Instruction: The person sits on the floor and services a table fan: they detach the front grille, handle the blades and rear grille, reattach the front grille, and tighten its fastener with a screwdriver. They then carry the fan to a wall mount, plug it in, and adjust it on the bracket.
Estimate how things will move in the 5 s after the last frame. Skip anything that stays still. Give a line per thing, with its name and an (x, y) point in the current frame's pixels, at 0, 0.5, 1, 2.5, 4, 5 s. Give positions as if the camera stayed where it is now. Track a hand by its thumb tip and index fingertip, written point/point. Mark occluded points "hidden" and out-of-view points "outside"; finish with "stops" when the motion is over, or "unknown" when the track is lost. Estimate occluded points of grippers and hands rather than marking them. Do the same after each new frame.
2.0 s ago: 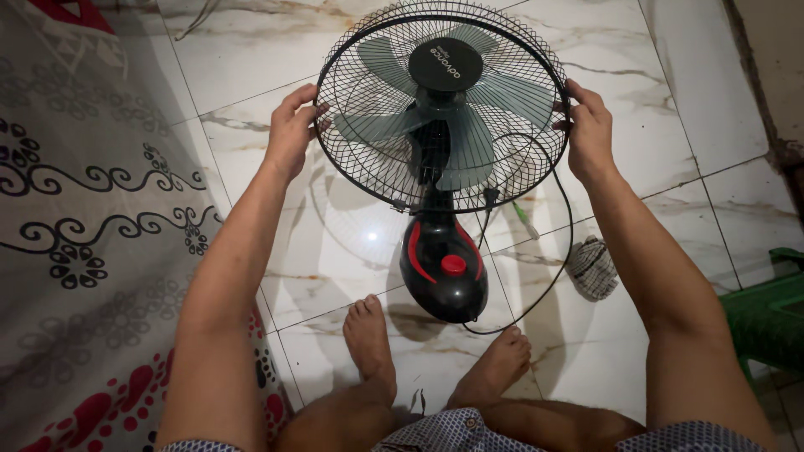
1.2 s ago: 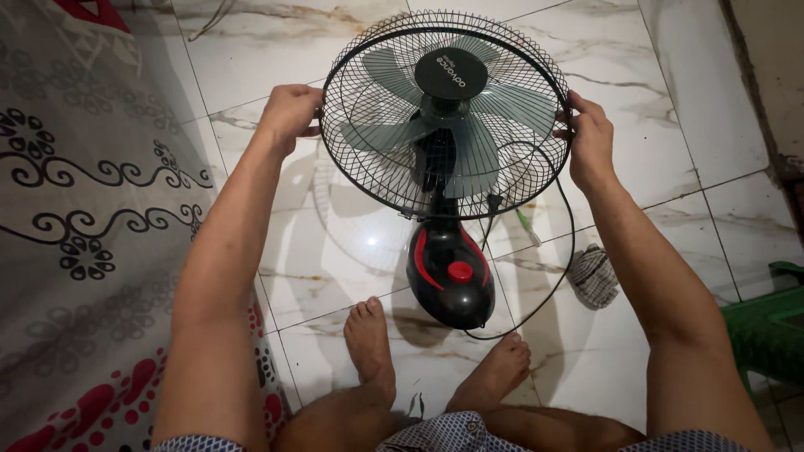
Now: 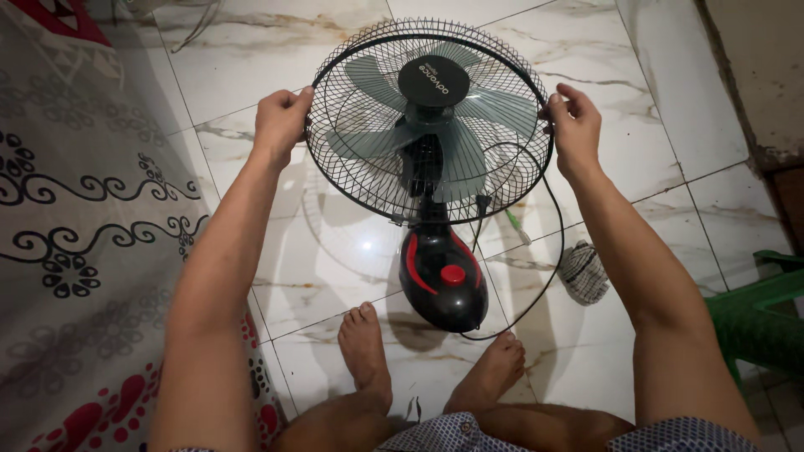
black and red table fan: (430, 157) (425, 169) (427, 173) (430, 197) (432, 215) (429, 226)
left hand: (312, 85)/(310, 107) (302, 85)/(314, 98) (311, 92)/(316, 90) (328, 93)/(339, 81) (353, 85)/(355, 96) (373, 87)/(370, 100)
right hand: (552, 94)/(552, 87) (547, 89)/(536, 104) (542, 97)/(528, 91) (532, 100)/(513, 89) (505, 88)/(493, 92) (483, 100)/(476, 104)

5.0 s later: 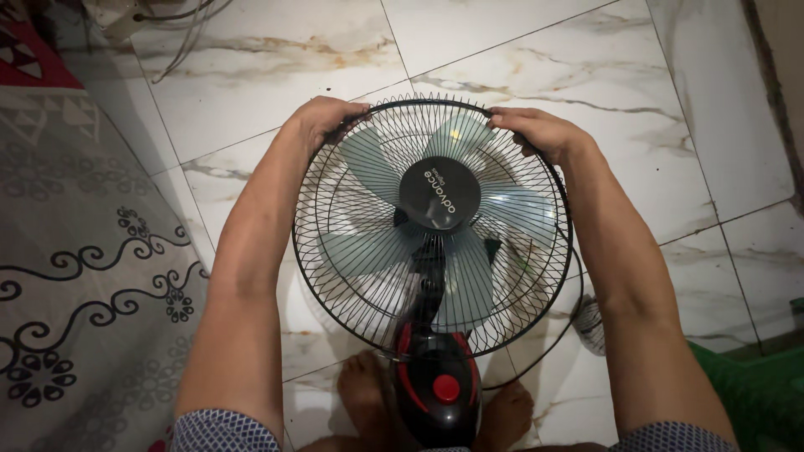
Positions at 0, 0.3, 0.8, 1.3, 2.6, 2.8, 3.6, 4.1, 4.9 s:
black and red table fan: (435, 251) (433, 253) (435, 251) (426, 252) (431, 245) (434, 244) (436, 217) (435, 192) (430, 162)
left hand: (374, 103)/(371, 118) (369, 102)/(370, 120) (393, 113)/(387, 104) (388, 109)/(374, 118) (388, 105)/(365, 115) (396, 110)/(369, 115) (380, 89)/(345, 100) (351, 61)/(318, 94) (349, 69)/(320, 99)
right hand: (494, 118)/(487, 118) (490, 117)/(484, 115) (487, 115)/(491, 111) (503, 118)/(494, 134) (513, 111)/(505, 123) (504, 105)/(511, 117) (505, 99)/(522, 111) (529, 89)/(544, 123) (551, 77)/(546, 115)

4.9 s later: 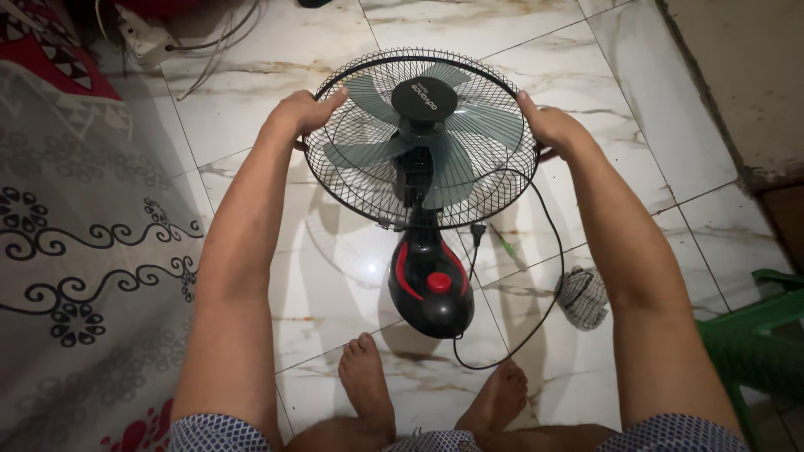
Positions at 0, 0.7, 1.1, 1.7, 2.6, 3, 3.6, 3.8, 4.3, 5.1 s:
black and red table fan: (421, 169) (427, 154) (426, 153) (426, 155) (417, 152) (416, 152) (419, 158) (422, 160) (429, 162) (438, 168)
left hand: (347, 88)/(321, 117) (350, 91)/(320, 103) (347, 91)/(310, 91) (439, 141)/(427, 108) (444, 215)/(464, 176) (451, 213)/(464, 178) (461, 213)/(464, 174) (397, 114)/(371, 91) (340, 102)/(318, 132) (347, 95)/(336, 124)
right hand: (521, 91)/(521, 126) (530, 96)/(519, 118) (532, 99)/(514, 126) (530, 99)/(514, 128) (471, 205)/(467, 167) (492, 171)/(506, 134) (518, 106)/(522, 142) (521, 107)/(526, 144) (527, 103)/(530, 154) (529, 106)/(535, 134)

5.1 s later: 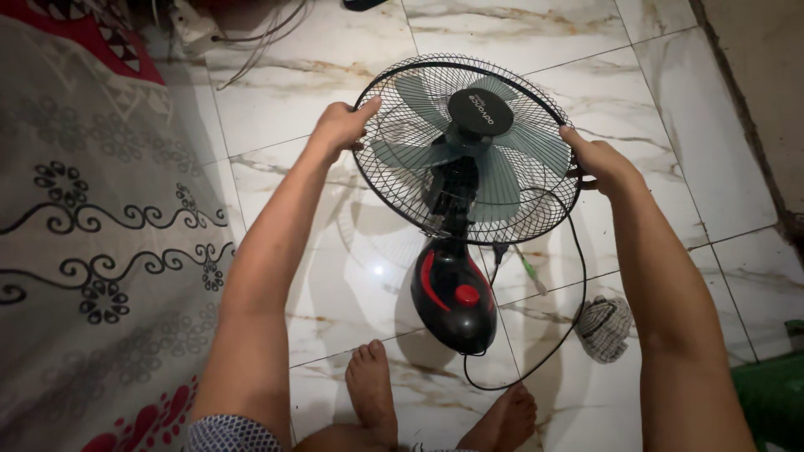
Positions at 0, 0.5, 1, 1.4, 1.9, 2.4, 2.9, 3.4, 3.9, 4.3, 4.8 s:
black and red table fan: (462, 180) (454, 198) (450, 215) (449, 225) (443, 238) (450, 248) (455, 247) (458, 222) (453, 196) (452, 182) (460, 169)
left hand: (380, 99)/(365, 126) (374, 99)/(359, 109) (378, 104)/(378, 115) (406, 86)/(391, 109) (425, 95)/(416, 109) (454, 98)/(445, 108) (449, 108)/(414, 117) (401, 85)/(383, 118) (395, 91)/(364, 113) (385, 97)/(351, 128) (387, 98)/(357, 139)
right hand: (562, 127)/(564, 155) (557, 133)/(556, 155) (542, 129)/(551, 152) (535, 112)/(536, 141) (504, 102)/(510, 124) (470, 98)/(474, 106) (483, 108)/(501, 123) (545, 132)/(543, 144) (553, 128)/(553, 160) (554, 128)/(551, 168) (565, 136)/(559, 155)

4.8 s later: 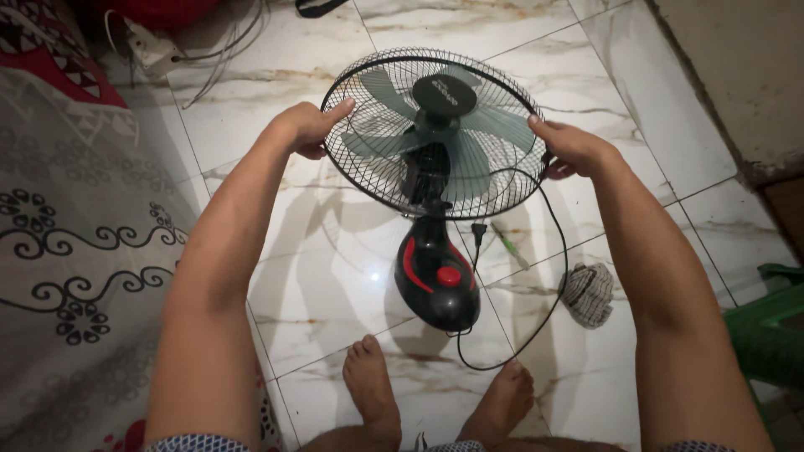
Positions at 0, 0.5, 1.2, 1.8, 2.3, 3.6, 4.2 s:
green-handled screwdriver: (510, 246) (510, 246) (510, 246) (510, 246) (510, 246) (506, 230) (503, 210)
left hand: (353, 99)/(331, 144) (360, 104)/(337, 145) (362, 98)/(319, 108) (434, 212)/(444, 159) (436, 210)/(440, 161) (436, 202)/(437, 156) (448, 206)/(452, 163)
right hand: (531, 116)/(529, 136) (536, 116)/(529, 149) (536, 119)/(532, 131) (543, 129)/(543, 134) (476, 211)/(485, 164) (500, 241)/(507, 234) (513, 219)/(512, 205)

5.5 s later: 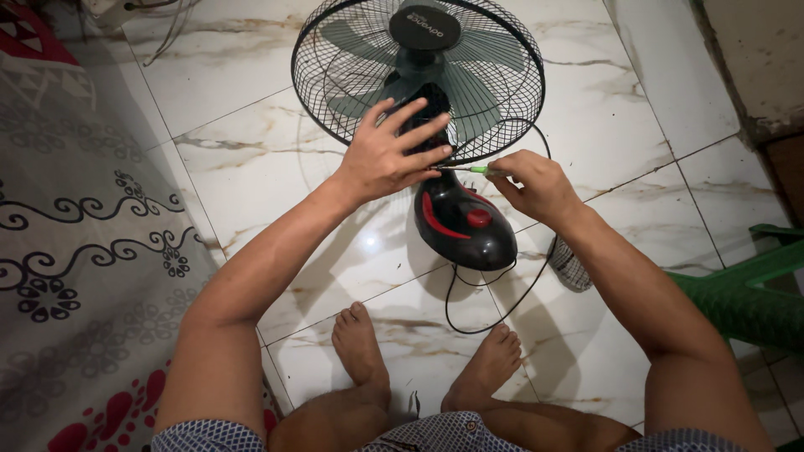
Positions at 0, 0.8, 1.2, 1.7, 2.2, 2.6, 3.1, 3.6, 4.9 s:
left hand: (434, 177)/(444, 148) (439, 176)/(437, 160) (438, 176)/(425, 164) (439, 177)/(424, 169) (439, 176)/(426, 167) (429, 172)/(424, 171) (426, 174)/(421, 175) (422, 173)/(426, 170) (426, 168)/(425, 167)

